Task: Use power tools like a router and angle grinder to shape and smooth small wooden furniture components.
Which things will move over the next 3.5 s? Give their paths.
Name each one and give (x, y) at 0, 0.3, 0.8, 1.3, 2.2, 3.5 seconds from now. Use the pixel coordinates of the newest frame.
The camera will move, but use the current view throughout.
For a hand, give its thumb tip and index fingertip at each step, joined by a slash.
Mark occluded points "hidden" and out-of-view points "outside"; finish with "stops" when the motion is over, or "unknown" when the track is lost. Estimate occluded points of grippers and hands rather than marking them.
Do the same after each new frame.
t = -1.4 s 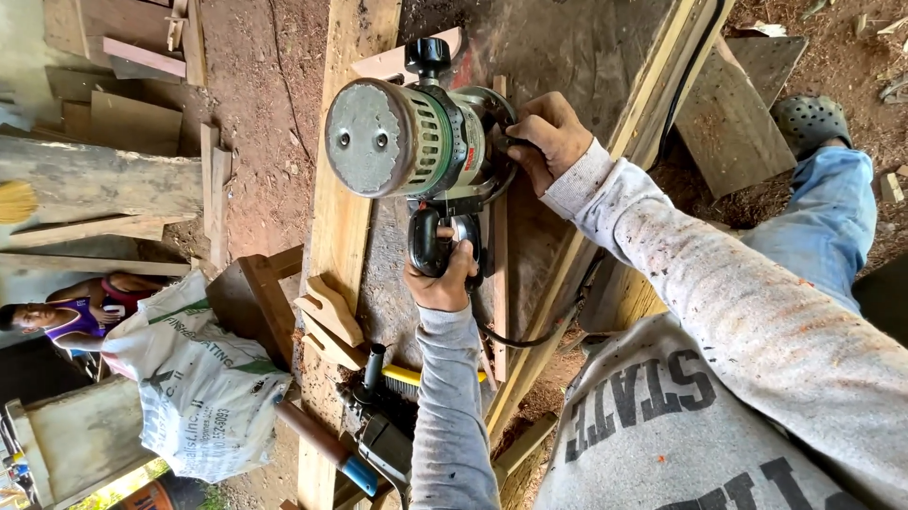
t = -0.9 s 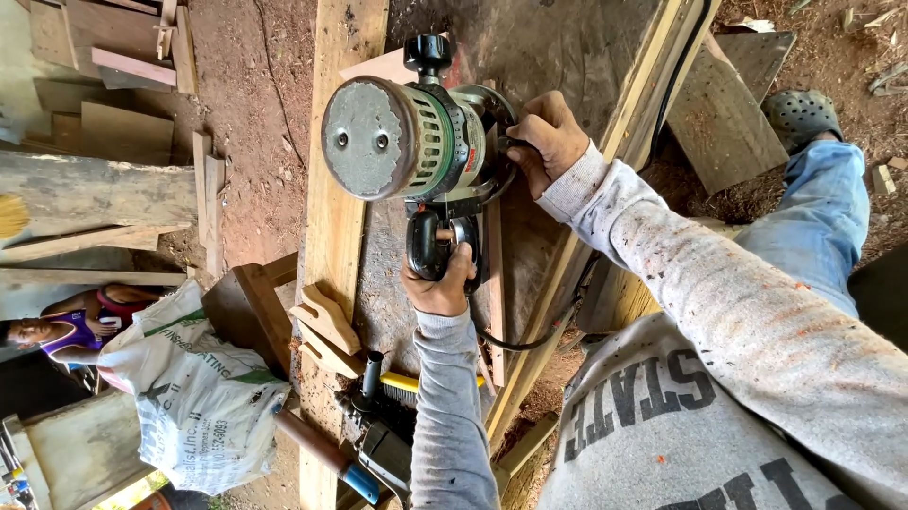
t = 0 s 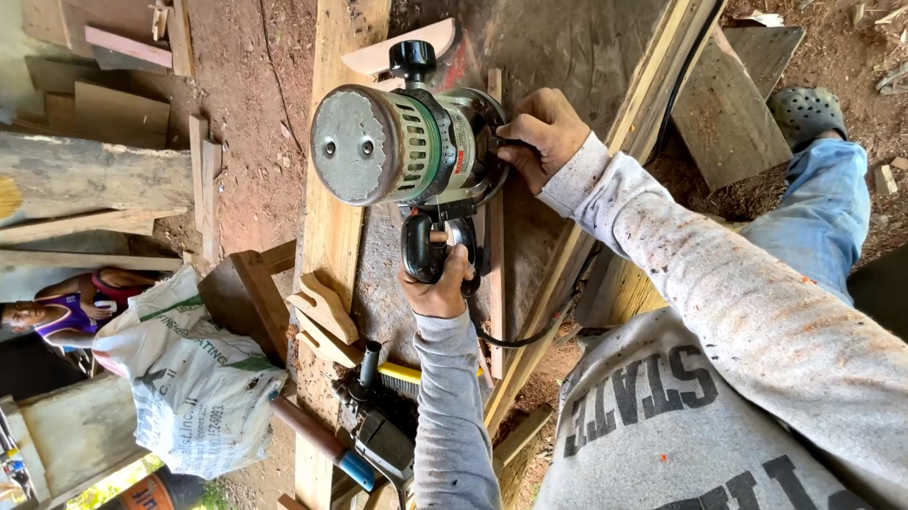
green and silver plunge router: (411, 152) (406, 168) (395, 184) (385, 204) (392, 240) (394, 251)
left hand: (458, 254)/(443, 242) (455, 265)/(440, 252) (446, 275)/(429, 262) (455, 287)/(434, 275) (469, 314)/(445, 303) (473, 323)/(442, 311)
right hand: (505, 151)/(506, 136) (500, 165)/(501, 149) (500, 177)/(481, 155) (490, 185)/(466, 161) (506, 204)/(472, 183) (511, 219)/(468, 183)

